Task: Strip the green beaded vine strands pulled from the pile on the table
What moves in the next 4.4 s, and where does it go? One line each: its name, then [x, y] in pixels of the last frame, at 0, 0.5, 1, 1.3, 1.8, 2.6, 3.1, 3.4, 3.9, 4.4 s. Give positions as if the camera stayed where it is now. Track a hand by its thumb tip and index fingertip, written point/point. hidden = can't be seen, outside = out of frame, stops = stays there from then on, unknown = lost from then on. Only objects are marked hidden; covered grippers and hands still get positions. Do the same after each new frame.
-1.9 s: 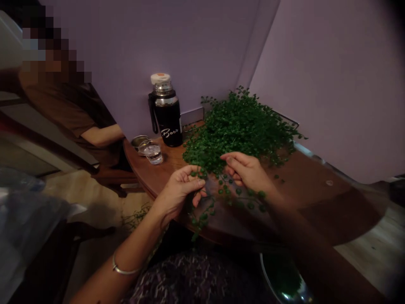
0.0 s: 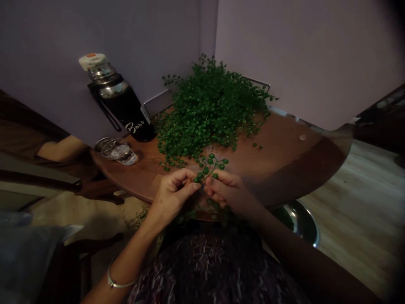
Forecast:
green beaded vine strand: [205, 176] [200, 204] [194, 208] [200, 194] [199, 204] [198, 190] [192, 196] [197, 202] [175, 183] [189, 183]
left hand: [202, 184]/[200, 185] [194, 215]/[197, 211] [190, 193]/[192, 184] [201, 188]/[198, 189] [194, 203]/[193, 208] [192, 188]/[194, 191] [186, 189]/[189, 192] [190, 198]/[195, 205] [166, 169]/[168, 171] [182, 176]/[184, 180]
right hand: [207, 180]/[209, 191] [202, 209]/[215, 218] [215, 199]/[216, 205] [210, 183]/[208, 186] [212, 204]/[223, 216] [214, 178]/[213, 185] [207, 196]/[210, 200] [214, 207]/[220, 211] [232, 167]/[230, 174] [210, 183]/[215, 191]

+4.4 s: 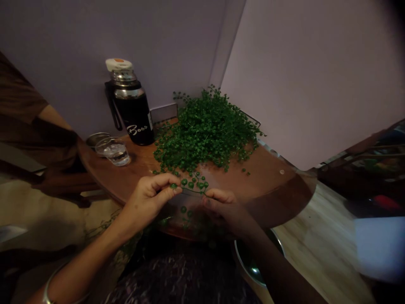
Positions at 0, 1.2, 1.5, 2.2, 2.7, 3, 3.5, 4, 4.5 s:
green beaded vine strand: [185, 196] [181, 210] [186, 205] [191, 211] [180, 212] [187, 209] [186, 215] [186, 210] [189, 217]
left hand: [180, 188]/[180, 192] [183, 201]/[179, 206] [186, 206]/[185, 212] [190, 211]/[194, 217] [183, 216]/[183, 223] [191, 207]/[187, 209] [195, 216]/[191, 221] [197, 211]/[188, 215] [197, 220]/[189, 226]
right hand: [205, 200]/[207, 207] [201, 201]/[197, 204] [207, 188]/[206, 195] [210, 177]/[209, 180] [229, 169]/[230, 170] [200, 186]/[198, 195] [212, 177]/[216, 185] [193, 202]/[193, 207] [218, 180]/[220, 188]

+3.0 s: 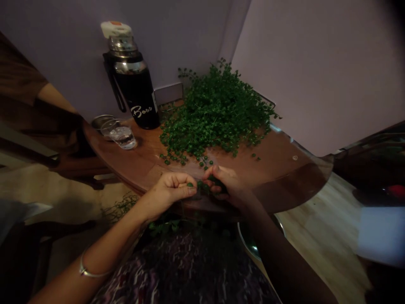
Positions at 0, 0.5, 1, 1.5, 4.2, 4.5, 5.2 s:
green beaded vine strand: [196, 191] [196, 197] [195, 192] [199, 199] [214, 193] [218, 203] [201, 195]
left hand: [201, 189]/[196, 191] [205, 198]/[201, 203] [207, 193]/[198, 197] [208, 202]/[199, 207] [212, 182]/[198, 180] [225, 190]/[209, 186] [213, 195]/[217, 179]
right hand: [210, 170]/[207, 178] [222, 160]/[226, 169] [202, 184]/[202, 190] [228, 163]/[230, 172] unknown

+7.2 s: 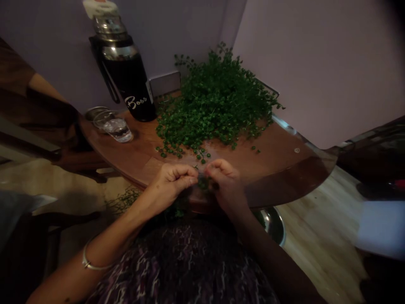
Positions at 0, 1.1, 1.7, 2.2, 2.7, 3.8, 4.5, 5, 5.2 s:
green beaded vine strand: [195, 186] [200, 185] [190, 175] [197, 177] [160, 183] [183, 192] [145, 182] [186, 194] [179, 197]
left hand: [197, 182]/[196, 188] [202, 185]/[200, 193] [190, 169]/[187, 175] [194, 174]/[194, 181] [161, 182]/[165, 187] [199, 173]/[194, 180] [159, 151]/[157, 151] [200, 170]/[196, 165] [201, 175]/[199, 173]
right hand: [214, 163]/[217, 167] [213, 160]/[213, 170] [225, 155]/[220, 159] [204, 178]/[204, 189] [234, 206]/[239, 217] [204, 179]/[212, 191] [227, 196]/[227, 202] [195, 170]/[196, 178] [195, 172]/[199, 183]

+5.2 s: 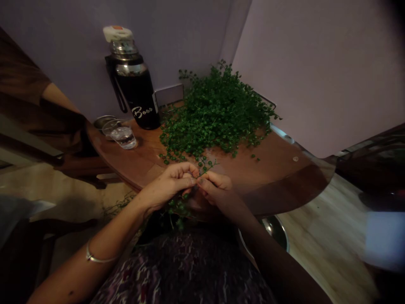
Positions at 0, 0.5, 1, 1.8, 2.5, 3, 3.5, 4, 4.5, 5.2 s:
green beaded vine strand: [182, 203] [172, 189] [191, 185] [187, 182] [193, 183] [194, 185] [198, 190] [191, 191] stops
left hand: [203, 182]/[201, 180] [185, 160]/[183, 161] [198, 154]/[201, 164] [201, 183]/[196, 182] [206, 188]/[201, 189] [210, 187]/[207, 187] [213, 182]/[207, 182] [205, 180]/[199, 183] [209, 186]/[202, 187] [206, 180]/[199, 184]
right hand: [198, 178]/[202, 190] [227, 182]/[224, 183] [195, 183]/[201, 188] [225, 167]/[230, 173] [203, 180]/[204, 182] [207, 179]/[208, 183] [210, 175]/[212, 177] [221, 164]/[219, 171] [222, 168]/[224, 173] [210, 180]/[210, 188]

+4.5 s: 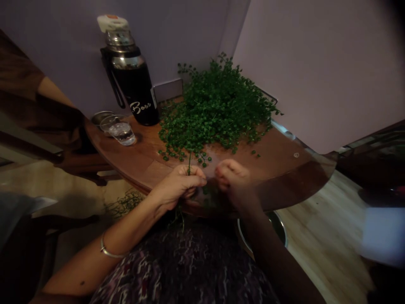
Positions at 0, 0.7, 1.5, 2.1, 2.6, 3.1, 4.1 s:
green beaded vine strand: [191, 184] [190, 186] [192, 184] [199, 180] [202, 181] [180, 174] [188, 214]
left hand: [208, 182]/[201, 183] [206, 176]/[199, 180] [196, 170]/[192, 172] [201, 183]/[205, 187] [206, 186]/[199, 198] [191, 179]/[183, 188] [184, 211]/[177, 222]
right hand: [222, 164]/[224, 169] [210, 176]/[210, 184] [210, 179]/[207, 184] [204, 177]/[200, 180] [211, 167]/[209, 172] [243, 157]/[241, 157] [221, 219]/[227, 231]

